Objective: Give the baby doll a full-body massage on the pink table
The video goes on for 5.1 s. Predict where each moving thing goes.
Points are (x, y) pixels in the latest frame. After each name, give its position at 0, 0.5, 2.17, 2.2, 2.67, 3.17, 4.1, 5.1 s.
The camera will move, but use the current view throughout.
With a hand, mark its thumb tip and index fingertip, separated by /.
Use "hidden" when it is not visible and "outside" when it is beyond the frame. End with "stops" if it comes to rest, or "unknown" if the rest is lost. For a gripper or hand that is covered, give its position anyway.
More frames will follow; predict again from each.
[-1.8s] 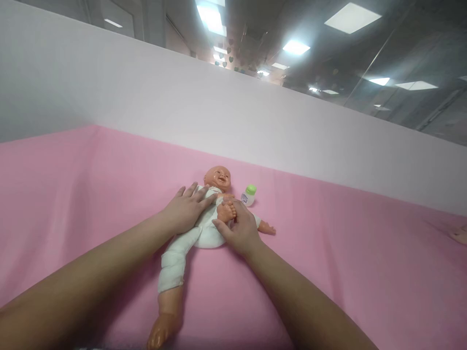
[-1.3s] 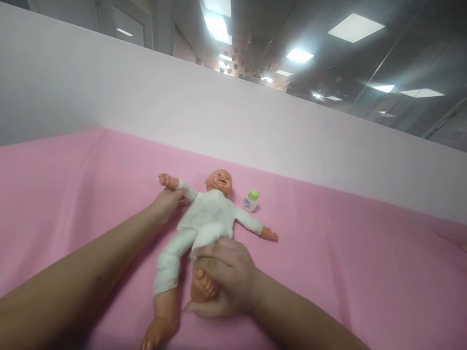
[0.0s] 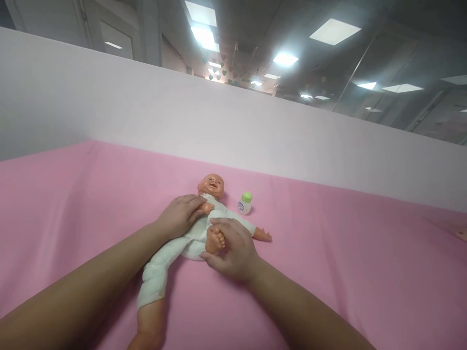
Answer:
left hand: (206, 212)/(209, 205) (153, 186)/(159, 189) unknown
right hand: (201, 258)/(210, 232) outside/(186, 316) outside/(185, 318) outside/(185, 326) outside/(181, 339) (210, 244)/(219, 252) (214, 238)/(211, 215) (234, 219)/(231, 217)

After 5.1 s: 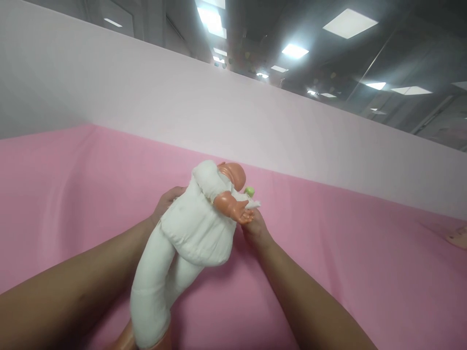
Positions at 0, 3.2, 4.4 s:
baby doll in white clothes: (198, 224) (215, 215) (217, 214)
left hand: (191, 191)/(189, 201) (210, 226)/(205, 199) (211, 230)/(211, 201)
right hand: (236, 213)/(233, 210) (235, 214)/(242, 197) (219, 227)/(222, 211)

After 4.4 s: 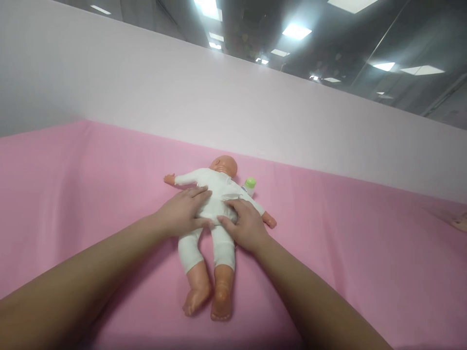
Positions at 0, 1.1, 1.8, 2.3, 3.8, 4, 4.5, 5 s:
baby doll in white clothes: (215, 206) (212, 218) stops
left hand: (212, 223)/(211, 194) (215, 217)/(207, 223) (211, 213)/(214, 214) (216, 209)/(203, 222) (212, 215)/(224, 202) (212, 215)/(218, 208) stops
right hand: (220, 219)/(223, 203) (220, 222)/(221, 227) (221, 218)/(220, 213) (220, 218)/(216, 218) (219, 219)/(215, 199) stops

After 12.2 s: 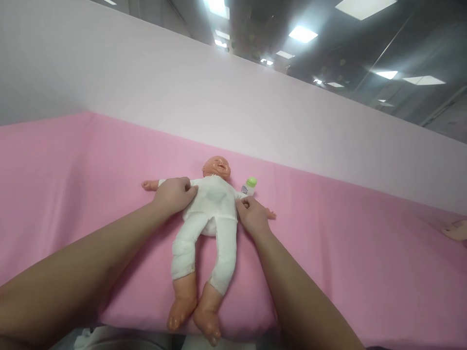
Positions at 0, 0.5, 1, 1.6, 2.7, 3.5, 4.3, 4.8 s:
left hand: (199, 189)/(189, 197) (212, 206)/(205, 210) (209, 201)/(206, 207) (211, 201)/(206, 207) (203, 244)/(217, 204) (197, 257)/(218, 207) (211, 161)/(208, 165) (217, 166)/(211, 160)
right hand: (235, 202)/(238, 207) (218, 213)/(221, 197) (220, 208)/(222, 198) (221, 208)/(221, 199) (222, 245)/(230, 193) (219, 249)/(228, 195) (232, 172)/(231, 174) unknown

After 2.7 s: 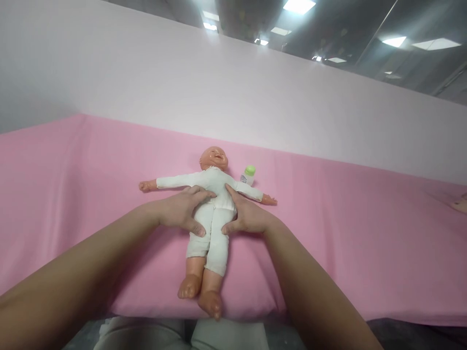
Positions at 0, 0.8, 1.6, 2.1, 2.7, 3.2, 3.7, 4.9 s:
left hand: (204, 236)/(216, 196) (199, 248)/(218, 199) (207, 153)/(204, 158) (214, 158)/(208, 152) (215, 162)/(208, 155) (209, 160)/(209, 155) (214, 161)/(208, 156) (214, 162)/(207, 155)
right hand: (223, 235)/(228, 184) (221, 239)/(226, 186) (228, 162)/(229, 165) unknown

